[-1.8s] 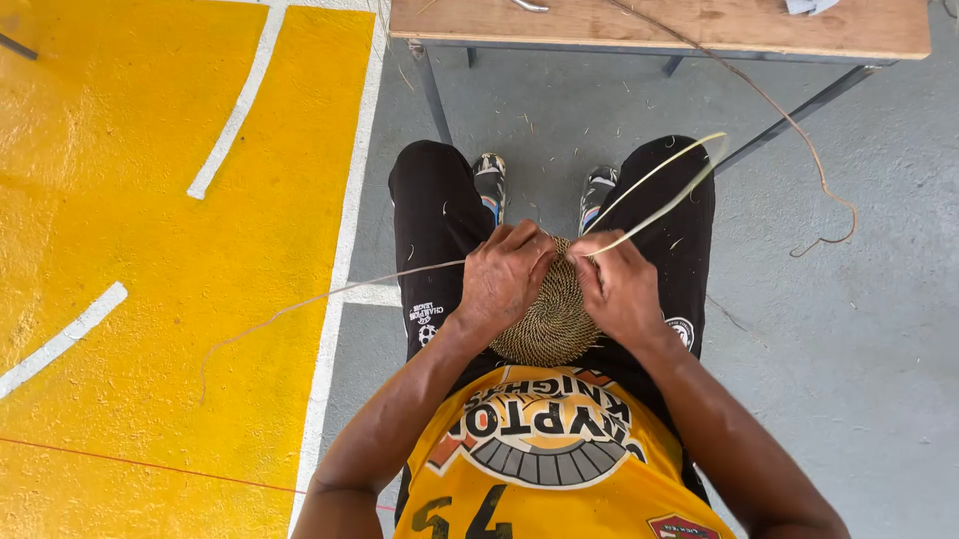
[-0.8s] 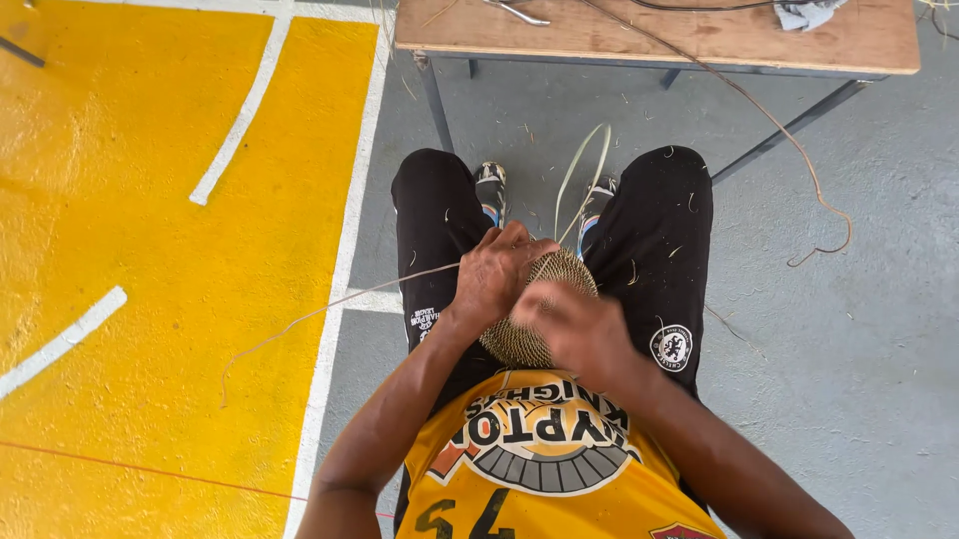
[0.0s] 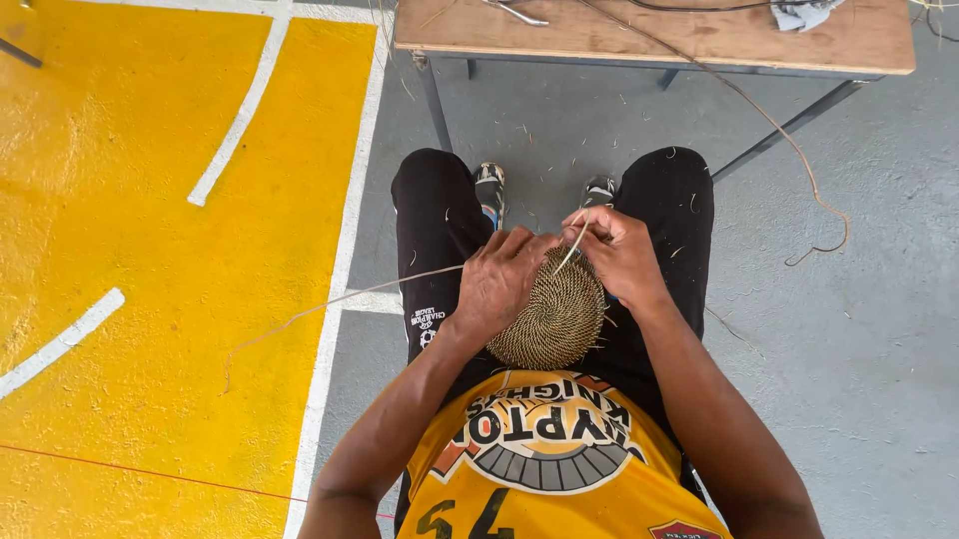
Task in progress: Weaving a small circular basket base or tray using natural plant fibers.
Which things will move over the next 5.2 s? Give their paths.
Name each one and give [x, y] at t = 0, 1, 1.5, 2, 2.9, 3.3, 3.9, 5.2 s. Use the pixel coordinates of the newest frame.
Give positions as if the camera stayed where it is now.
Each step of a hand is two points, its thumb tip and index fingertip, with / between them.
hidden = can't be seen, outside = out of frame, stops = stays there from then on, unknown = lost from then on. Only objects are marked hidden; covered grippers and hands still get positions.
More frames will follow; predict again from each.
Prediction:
pale weaving fiber strip: [572, 247] [573, 240] [588, 201] [572, 223] [564, 228] [563, 251] [599, 86] [509, 343]
left hand: [539, 258]/[551, 237] [542, 258]/[539, 240] [540, 256]/[537, 246] [538, 247]/[533, 243] [533, 252]/[533, 245] [529, 251]/[532, 244] [537, 257]/[551, 242] [528, 255]/[543, 242]
right hand: [569, 232]/[566, 228] [566, 244]/[562, 244] [544, 278]/[548, 264] [541, 289]/[540, 279] [540, 282]/[544, 262] [532, 306]/[532, 285] [551, 209]/[547, 209] [476, 462]/[476, 449]

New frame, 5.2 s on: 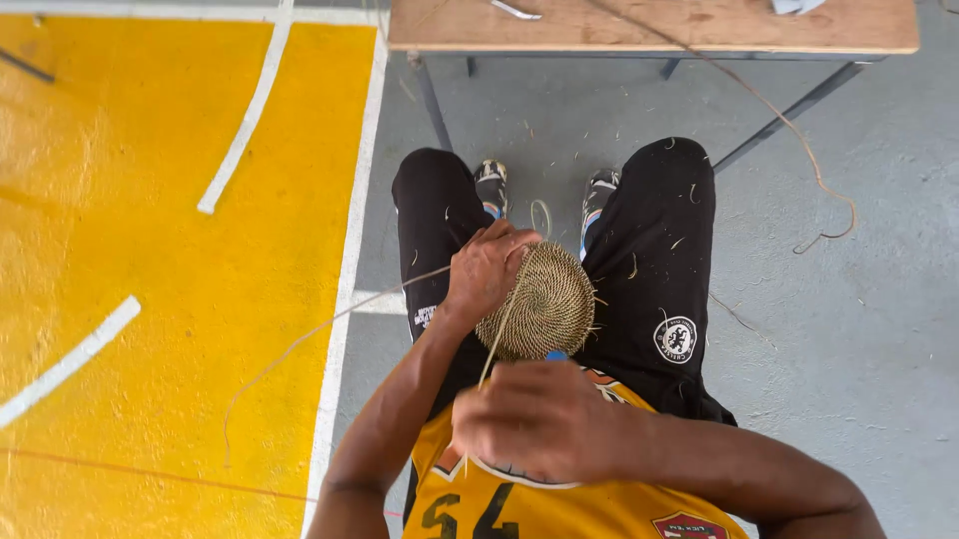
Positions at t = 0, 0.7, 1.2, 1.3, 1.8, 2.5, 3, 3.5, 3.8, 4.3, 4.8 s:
pale weaving fiber strip: [498, 337] [565, 251] [595, 250] [597, 251] [515, 156] [481, 182] [482, 188] [453, 177] [434, 191] [402, 258] [722, 269]
blue-handled awl: [556, 356] hidden hidden hidden hidden hidden hidden hidden hidden hidden [840, 167]
right hand: [465, 455]/[464, 442] [563, 218]/[563, 210] [565, 224]/[565, 217] [563, 229]/[562, 222] [554, 244]/[555, 233] [528, 286]/[531, 272] [550, 241]/[557, 237] [556, 222]/[559, 217] [541, 264]/[541, 255] [507, 310]/[506, 308] [896, 81]/[871, 81]

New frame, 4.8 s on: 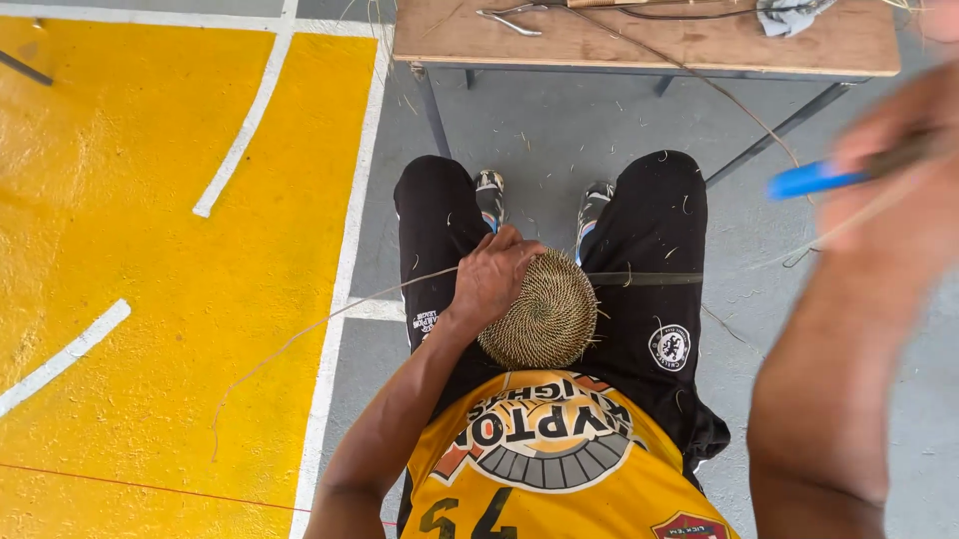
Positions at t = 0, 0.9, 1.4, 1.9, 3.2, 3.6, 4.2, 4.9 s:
pale weaving fiber strip: [719, 274] [654, 335] [711, 316] [711, 305] [695, 297] [700, 275] [544, 213] [449, 335]
wooden-handled knife: [599, 3] [599, 3] [599, 3] [599, 3] [599, 3] [599, 3] [599, 3] outside
blue-handled awl: [832, 175] hidden hidden hidden hidden hidden hidden [675, 9]
left hand: [534, 254]/[539, 249] [534, 259]/[539, 250] [539, 269]/[537, 259] [541, 270]/[539, 260] [543, 271]/[545, 258] [545, 270]/[544, 260] [536, 207]/[538, 210] [511, 195]/[513, 208]
right hand: [883, 95]/[859, 95] [555, 247]/[552, 233] [573, 240]/[571, 236] [573, 248]/[573, 245] [560, 258]/[562, 255] [563, 256]/[564, 256] [572, 245]/[582, 248] [571, 9]/outside

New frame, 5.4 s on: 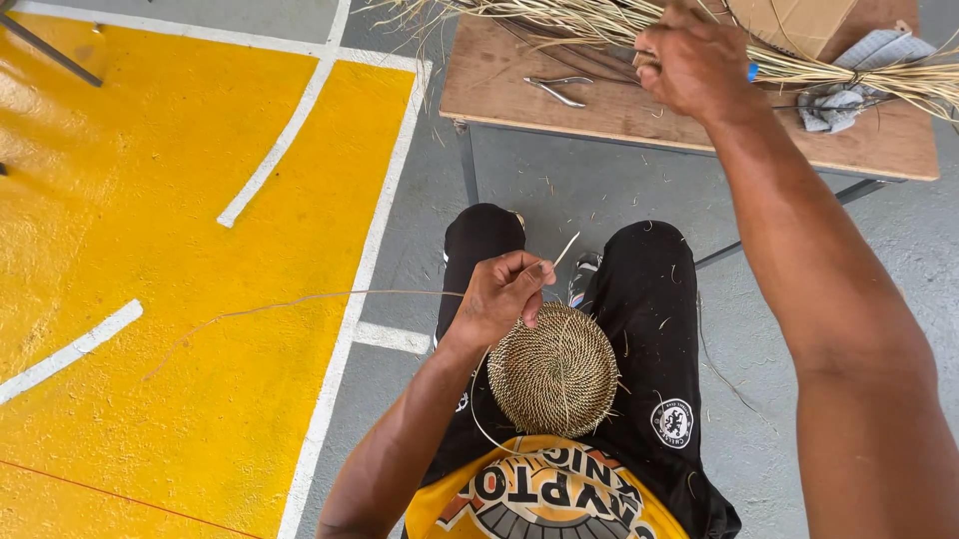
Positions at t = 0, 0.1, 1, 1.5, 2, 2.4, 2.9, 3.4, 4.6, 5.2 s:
pale weaving fiber strip: [475, 412] [477, 411] [575, 405] [612, 410] [614, 421] [617, 422] [616, 420] [607, 419] stops
wooden-handled knife: [646, 57] [675, 28] [666, 323] [675, 367] [682, 368] [686, 361] [690, 352] [677, 352] [675, 366] [681, 378]
left hand: [547, 265]/[551, 283] [547, 265]/[552, 284] [585, 310]/[592, 318] [613, 332]/[615, 337] [612, 339]/[617, 356] [615, 342]/[617, 361] [607, 345]/[612, 364] [605, 339]/[614, 357] [607, 342]/[606, 356] [604, 351]/[596, 364]
right hand: [642, 70]/[644, 49] [668, 56]/[679, 35] [642, 325]/[654, 324] [648, 342]/[641, 333] [646, 346]/[651, 319] [642, 352]/[652, 329] [650, 348]/[658, 330] [635, 345]/[633, 326] [627, 340]/[625, 317] [635, 337]/[636, 318]

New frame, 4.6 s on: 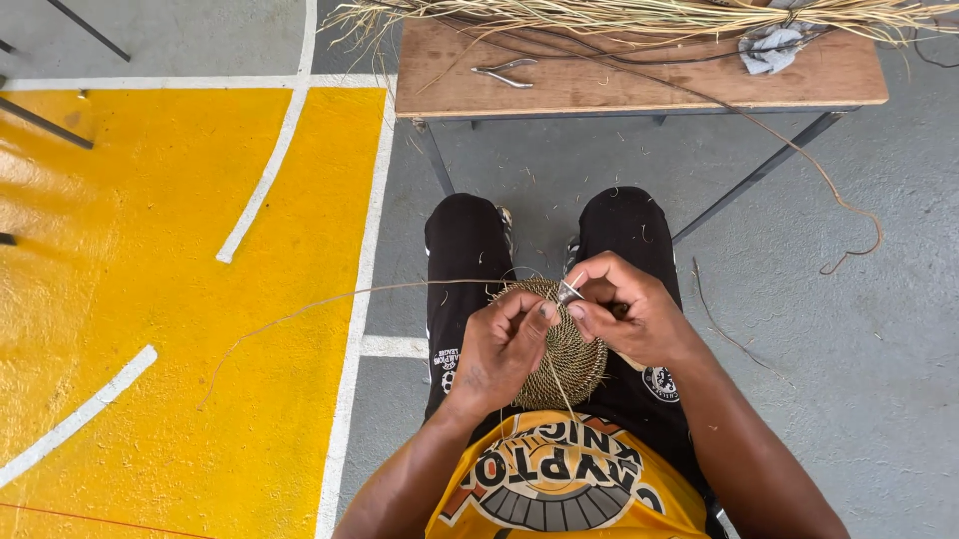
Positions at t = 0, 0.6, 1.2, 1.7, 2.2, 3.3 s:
pale weaving fiber strip: [557, 382] [560, 384] [449, 418] [427, 407] [423, 404] [538, 402]
wooden-handled knife: [607, 322] [614, 331] [631, 265] [608, 26] [614, 50] [640, 48]
left hand: [548, 310]/[552, 324] [549, 319]/[546, 334] [455, 269]/[470, 282] [446, 256]/[470, 264] [480, 268]/[477, 261] [514, 300]/[507, 290]
right hand: [573, 307]/[570, 286] [582, 304]/[580, 286] [592, 232]/[589, 216] [590, 45]/[606, 29] [630, 65]/[635, 44] [541, 314]/[547, 282]

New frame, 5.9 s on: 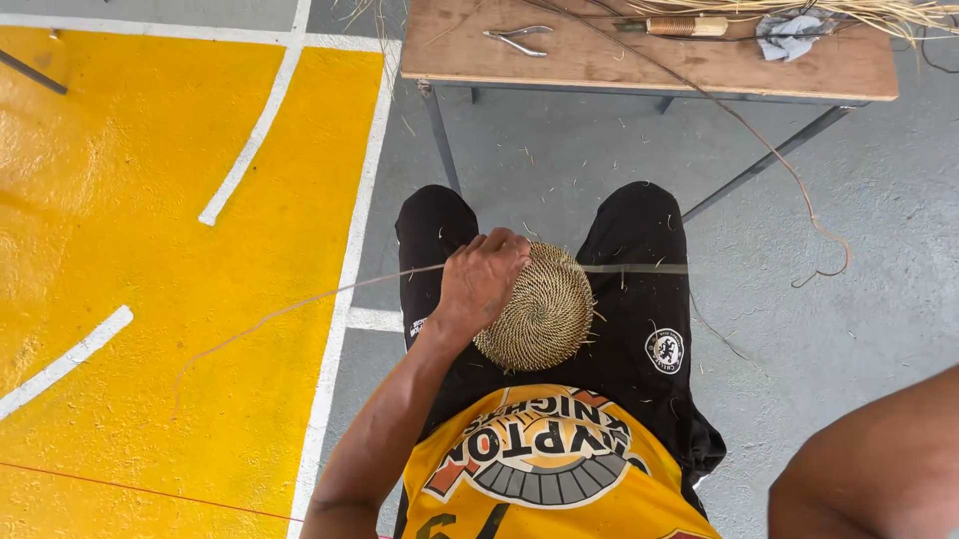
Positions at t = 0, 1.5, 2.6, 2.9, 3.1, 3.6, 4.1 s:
pale weaving fiber strip: [659, 269] [722, 288] [702, 265] [650, 287] [699, 224] [610, 119] [564, 157]
left hand: [527, 259]/[520, 253] [537, 276]/[530, 264] [537, 274]/[531, 262] [535, 273]/[530, 264] [529, 270]/[536, 256] [533, 271]/[541, 260] [526, 266]/[540, 252]
right hand: [957, 207]/[955, 221] [565, 255]/[563, 252] [553, 263]/[557, 265] [552, 262]/[556, 263] [557, 270]/[564, 253] [557, 246]/[558, 239] [547, 270]/[553, 262]

